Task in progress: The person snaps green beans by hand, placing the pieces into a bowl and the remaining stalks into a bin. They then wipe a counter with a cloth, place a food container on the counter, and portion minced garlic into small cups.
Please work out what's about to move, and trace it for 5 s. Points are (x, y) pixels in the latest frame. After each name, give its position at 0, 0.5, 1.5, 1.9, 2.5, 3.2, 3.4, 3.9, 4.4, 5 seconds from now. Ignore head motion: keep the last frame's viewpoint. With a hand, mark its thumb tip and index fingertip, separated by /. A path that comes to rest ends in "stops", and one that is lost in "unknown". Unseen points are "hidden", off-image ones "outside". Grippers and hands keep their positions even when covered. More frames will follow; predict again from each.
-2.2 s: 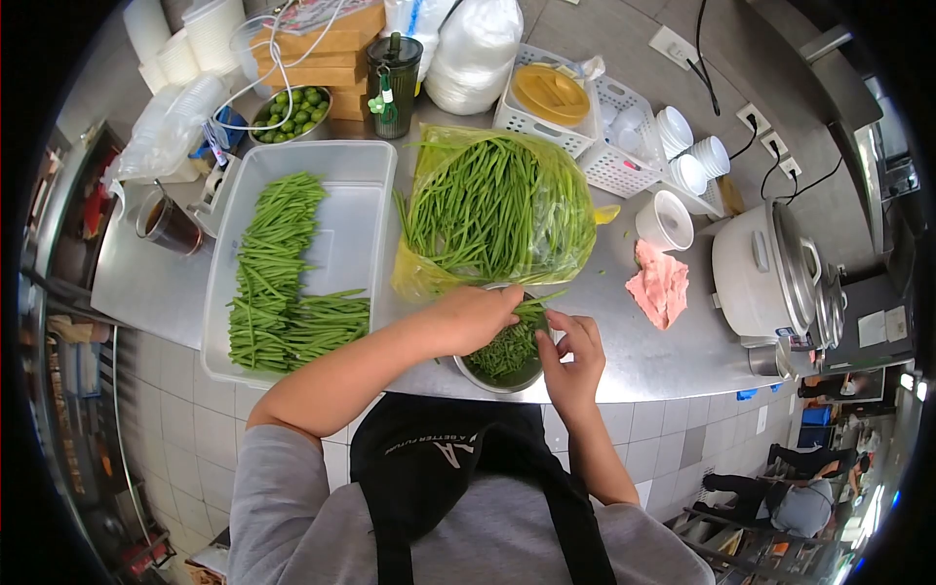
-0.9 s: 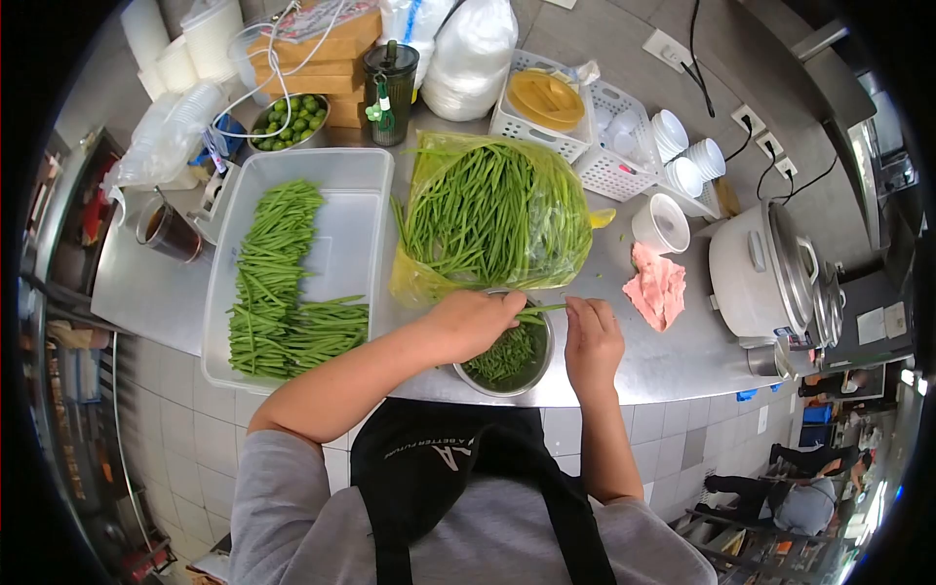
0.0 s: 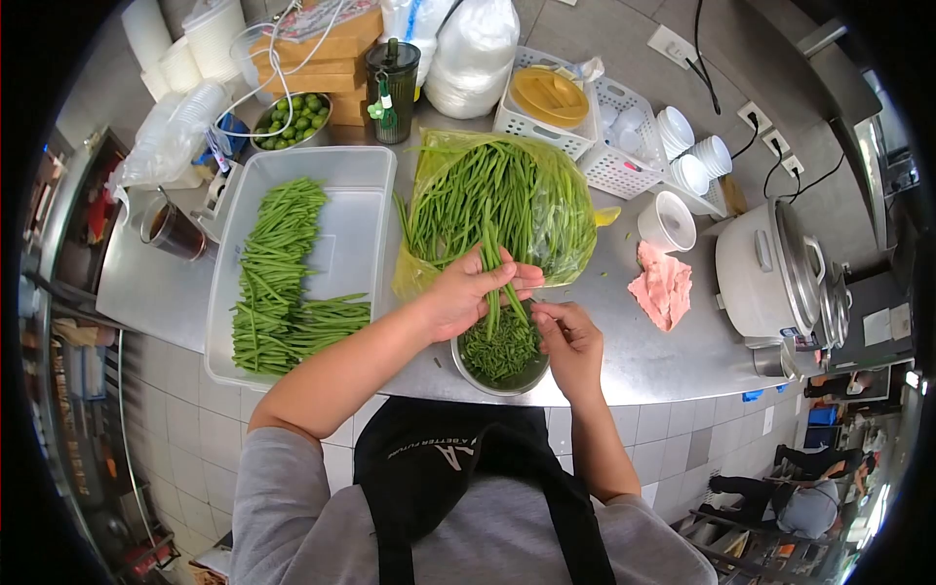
left hand: (510, 263)/(509, 261) (530, 289)/(529, 286) (522, 275)/(520, 272) (521, 278)/(525, 274) (528, 284)/(527, 276) (522, 276)/(521, 274) (512, 262)/(513, 257) (534, 291)/(530, 293) (522, 272)/(520, 270) (499, 252)/(499, 252)
right hand: (540, 314)/(535, 310) (536, 318)/(531, 319) (538, 325)/(532, 311) (536, 315)/(526, 308) (525, 322)/(516, 315) (523, 317)/(518, 315) (507, 331)/(508, 324) (515, 321)/(510, 319) (507, 336)/(496, 334) (511, 334)/(517, 316)

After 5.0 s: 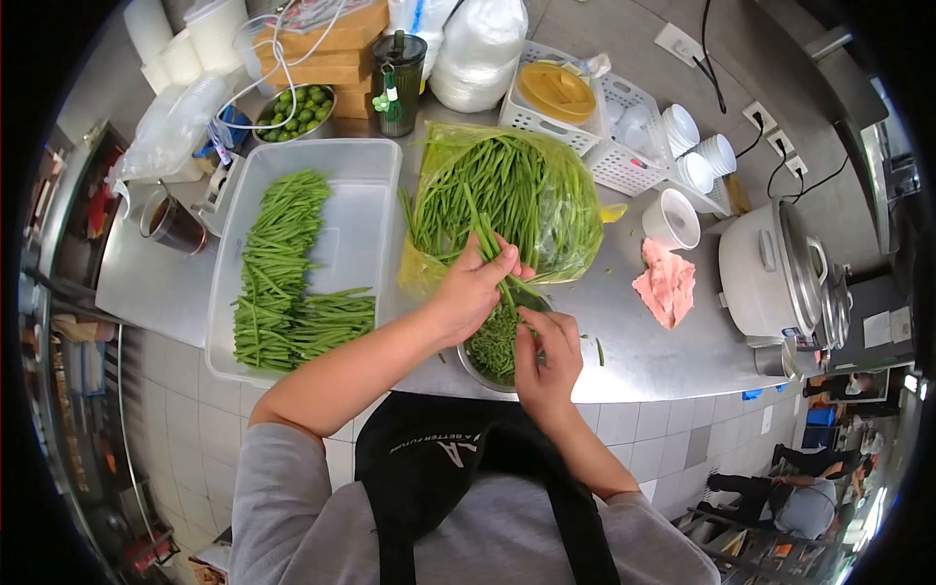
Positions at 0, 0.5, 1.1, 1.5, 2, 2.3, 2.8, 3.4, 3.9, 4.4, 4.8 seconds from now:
handful of green beans: (493, 256) (498, 257) (496, 258) (495, 253) (362, 181) (345, 309) hidden hidden hidden hidden hidden
left hand: (508, 247)/(507, 248) (509, 251)/(518, 264) (503, 245)/(519, 260) (510, 252)/(526, 264) (386, 211)/(387, 213) (330, 328)/(335, 310) (295, 347)/(309, 317) (254, 513)/(244, 505) (178, 556)/(178, 553) (83, 448)/(87, 446) (60, 394)/(55, 391)
right hand: (519, 331)/(525, 312) (517, 305)/(520, 296) (506, 302)/(513, 289) (509, 295)/(513, 291) (532, 342)/(532, 342) (517, 355)/(519, 354) (521, 360)/(514, 353) (438, 416)/(438, 414) (164, 532)/(161, 528) (84, 398)/(84, 393) (44, 328)/(44, 325)

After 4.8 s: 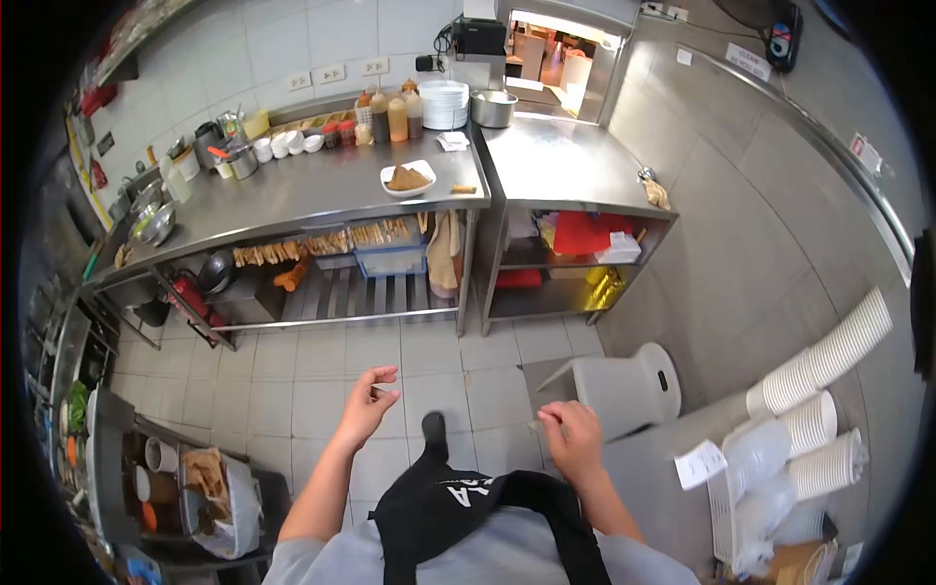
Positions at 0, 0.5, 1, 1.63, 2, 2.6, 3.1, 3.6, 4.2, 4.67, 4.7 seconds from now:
white square dish with leaf-wrapped food: (408, 178) (412, 174) (435, 158) (578, 160) (582, 161) (584, 166) (562, 140) (530, 118) (533, 103) stops
beige wiping cloth: (655, 193) (655, 193) (655, 193) (618, 165) (594, 152) (562, 139) (601, 146) (600, 145) (596, 148) (535, 135) (527, 135)
left hand: (396, 395)/(391, 367) (398, 188)/(398, 193) (426, 176)/(417, 177) (568, 167)/(562, 166) (575, 170)/(567, 165) (572, 168)/(566, 167) (556, 141)/(550, 142) (533, 121)/(526, 121) (582, 144)/(578, 141) (538, 161)/(537, 157) (531, 160)/(530, 157)
right hand: (547, 415)/(550, 413) (564, 226)/(567, 227) (641, 196)/(643, 197) (612, 163)/(611, 163) (597, 162)/(598, 159) (574, 148)/(575, 146) (604, 157)/(606, 152) (601, 157)/(603, 151) (604, 159)/(606, 153) (534, 129)/(533, 123) (527, 128)/(525, 124)

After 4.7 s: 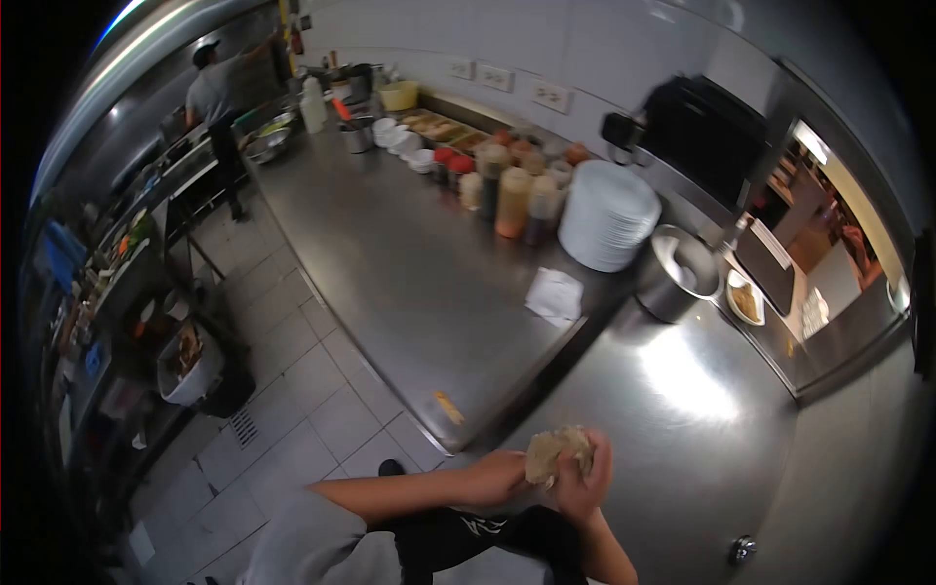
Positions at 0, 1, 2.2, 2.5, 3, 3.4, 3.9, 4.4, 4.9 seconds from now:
beige wiping cloth: (557, 455) (407, 200) (420, 198) stops
small white sauce cup: hidden (395, 143) (420, 146) (408, 137) (363, 127) (352, 125) (348, 109) (367, 108) (391, 112)
small metal spoon: hidden hidden (396, 115) (396, 115) (396, 115) (397, 114) (412, 113) (417, 127) (408, 111)
left hand: (531, 485)/(546, 473) (279, 229)/(285, 221) (310, 162)/(316, 161) (325, 160)/(331, 159) (341, 127)/(352, 131) (342, 118)/(353, 120) (337, 106)/(347, 107) (357, 103)/(364, 104) (382, 105)/(388, 107)
right hand: (561, 451)/(576, 436) (386, 190)/(396, 173) (404, 149)/(409, 144) (394, 137)/(396, 133) (355, 128)/(354, 122) (386, 110)/(390, 105) (403, 105)/(406, 106) (412, 118)/(413, 119) (402, 105)/(404, 106)

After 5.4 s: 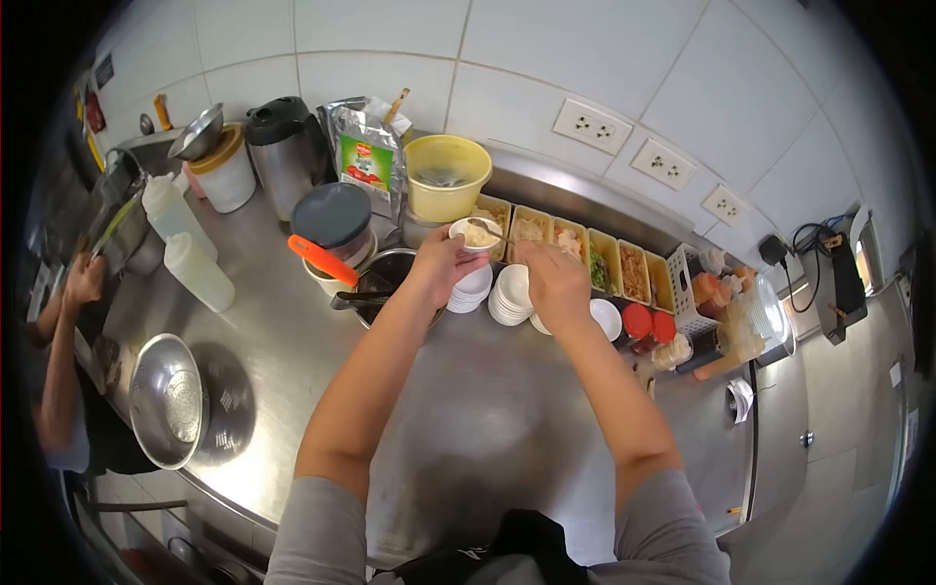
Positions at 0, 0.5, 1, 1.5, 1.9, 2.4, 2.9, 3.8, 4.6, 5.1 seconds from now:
small white sauce cup: (475, 235) (488, 294) (685, 572) (758, 579) (794, 518) (810, 438) (792, 336) (792, 320) stops
white paper order ticket: hidden hidden (896, 377) (896, 377) (896, 377) (896, 377) (896, 376) (896, 374) (863, 413) (803, 396)
left hand: (461, 233)/(468, 228) (469, 305)/(461, 272) (662, 569)/(663, 545) (741, 566)/(747, 552) (783, 484)/(785, 475) (780, 457)/(779, 451) (786, 450)/(783, 449) (788, 451)/(785, 450) (815, 449)/(819, 434) (789, 397)/(797, 384)
right hand: (531, 262)/(521, 242) (521, 267)/(521, 248) (687, 560)/(676, 559) (753, 577)/(749, 573) (791, 520)/(791, 516) (810, 434)/(807, 432) (791, 341)/(791, 337) (889, 373)/(893, 370) (859, 417)/(856, 409) (801, 478)/(798, 472)

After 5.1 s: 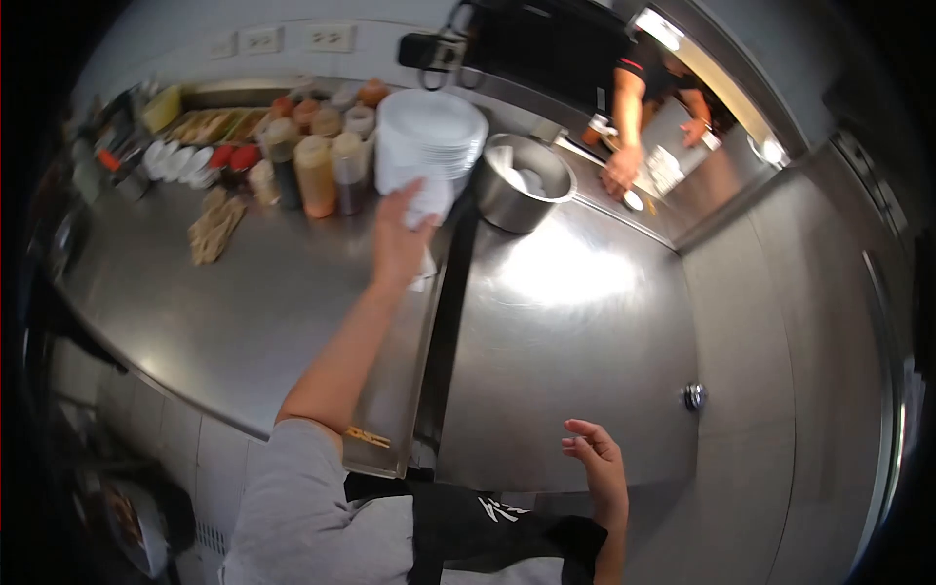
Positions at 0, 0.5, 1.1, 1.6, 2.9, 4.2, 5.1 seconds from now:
left hand: (427, 218)/(418, 184) (452, 243)/(429, 213) outside unknown
right hand: (574, 441)/(570, 426) (582, 577)/(586, 563) outside unknown

